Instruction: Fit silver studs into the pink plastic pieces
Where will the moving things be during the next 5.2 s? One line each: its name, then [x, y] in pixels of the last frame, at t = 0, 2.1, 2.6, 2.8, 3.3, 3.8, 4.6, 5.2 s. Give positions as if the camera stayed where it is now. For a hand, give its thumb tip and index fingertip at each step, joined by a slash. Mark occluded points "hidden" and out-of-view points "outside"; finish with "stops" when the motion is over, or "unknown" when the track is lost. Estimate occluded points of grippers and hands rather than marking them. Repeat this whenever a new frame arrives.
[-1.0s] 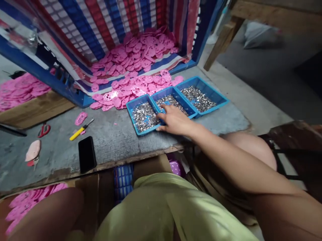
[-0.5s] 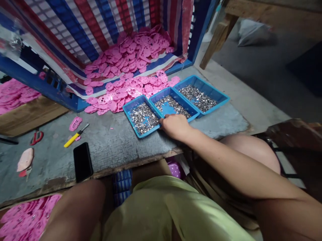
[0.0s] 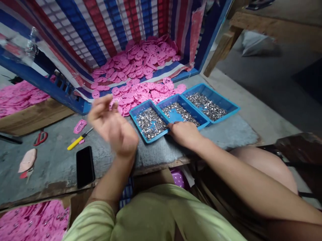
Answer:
pink plastic piece: [114, 103] [148, 80] [153, 84] [155, 85] [164, 90] [161, 88] [183, 90] [184, 92]
left hand: [125, 107]/[116, 95] [153, 85]/[153, 79] [157, 86]/[157, 80] [160, 88]/[160, 82] [169, 93]/[168, 87] [166, 91]/[165, 83] [196, 102]/[187, 92] [197, 103]/[187, 96]

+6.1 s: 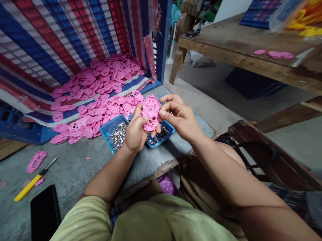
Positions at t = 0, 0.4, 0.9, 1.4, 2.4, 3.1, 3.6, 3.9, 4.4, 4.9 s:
pink plastic piece: [151, 112] [153, 114] [154, 114] [155, 114] [154, 112] [145, 110] stops
left hand: [152, 117]/[152, 106] [153, 116]/[154, 105] [155, 118]/[156, 104] [157, 120]/[156, 107] [164, 119]/[155, 110] [154, 116]/[146, 106] stops
right hand: [158, 113]/[161, 118] [155, 117]/[159, 120] [154, 118]/[160, 121] [154, 117]/[161, 120] [173, 96]/[170, 100] [171, 121]/[169, 120] [173, 116]/[170, 114] [174, 115]/[172, 113] [171, 120]/[170, 116] [174, 116]/[171, 113]

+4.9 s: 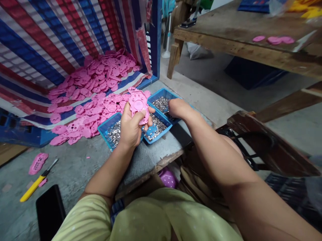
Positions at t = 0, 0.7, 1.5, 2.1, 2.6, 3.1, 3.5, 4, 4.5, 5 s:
pink plastic piece: [138, 106] [144, 107] [138, 105] [136, 106] [144, 108] [145, 109] [146, 109] [148, 109] [142, 108] [143, 108]
left hand: [148, 111]/[141, 102] [154, 113]/[146, 105] [157, 109]/[142, 105] [156, 109]/[139, 106] [138, 103]/[145, 98] [136, 103]/[148, 96] [137, 102]/[146, 92] [159, 117]/[149, 103] [151, 116]/[145, 105] [157, 114]/[146, 107]
right hand: [171, 111]/[168, 109] [166, 102]/[163, 103] [147, 109]/[152, 111] [145, 111]/[151, 111] [151, 110]/[156, 115] [148, 112]/[155, 116] [149, 114]/[154, 117] [170, 110]/[168, 108] [170, 107]/[167, 107] [156, 114]/[160, 112]

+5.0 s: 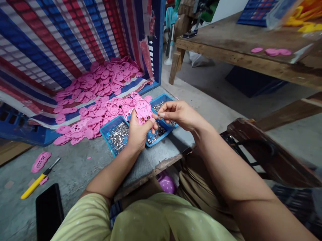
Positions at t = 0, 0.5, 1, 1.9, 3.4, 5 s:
pink plastic piece: [144, 112] [144, 111] [143, 112] [146, 111] [100, 108] [99, 109]
left hand: [157, 118]/[147, 111] [158, 118]/[148, 111] [160, 117]/[147, 111] [161, 117]/[144, 92] [118, 111]/[90, 84] [117, 111]/[92, 86]
right hand: [156, 118]/[160, 116] [154, 112]/[160, 113] [153, 113]/[158, 115] [156, 112]/[160, 116] [131, 141]/[130, 143] [120, 136]/[124, 137]

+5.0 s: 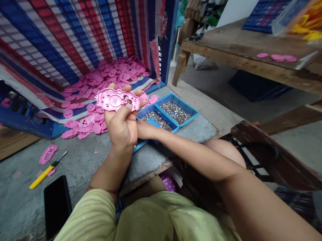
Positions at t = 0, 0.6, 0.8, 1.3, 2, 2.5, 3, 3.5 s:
pink plastic piece: [118, 100] [139, 105] [150, 112] [151, 111] [149, 110] [158, 108] [161, 110] [161, 111]
left hand: [135, 103]/[113, 77] [152, 108]/[138, 91] [164, 111]/[155, 103] [166, 112]/[156, 105] [167, 109]/[154, 97] [174, 117]/[157, 97] [178, 119]/[162, 101] [175, 119]/[164, 101]
right hand: [129, 131]/[133, 132] [160, 107]/[163, 108] [162, 108]/[163, 108] [161, 111]/[157, 113] [159, 108]/[166, 112] [168, 106]/[173, 111] [167, 108]/[171, 113] [166, 107]/[172, 114]

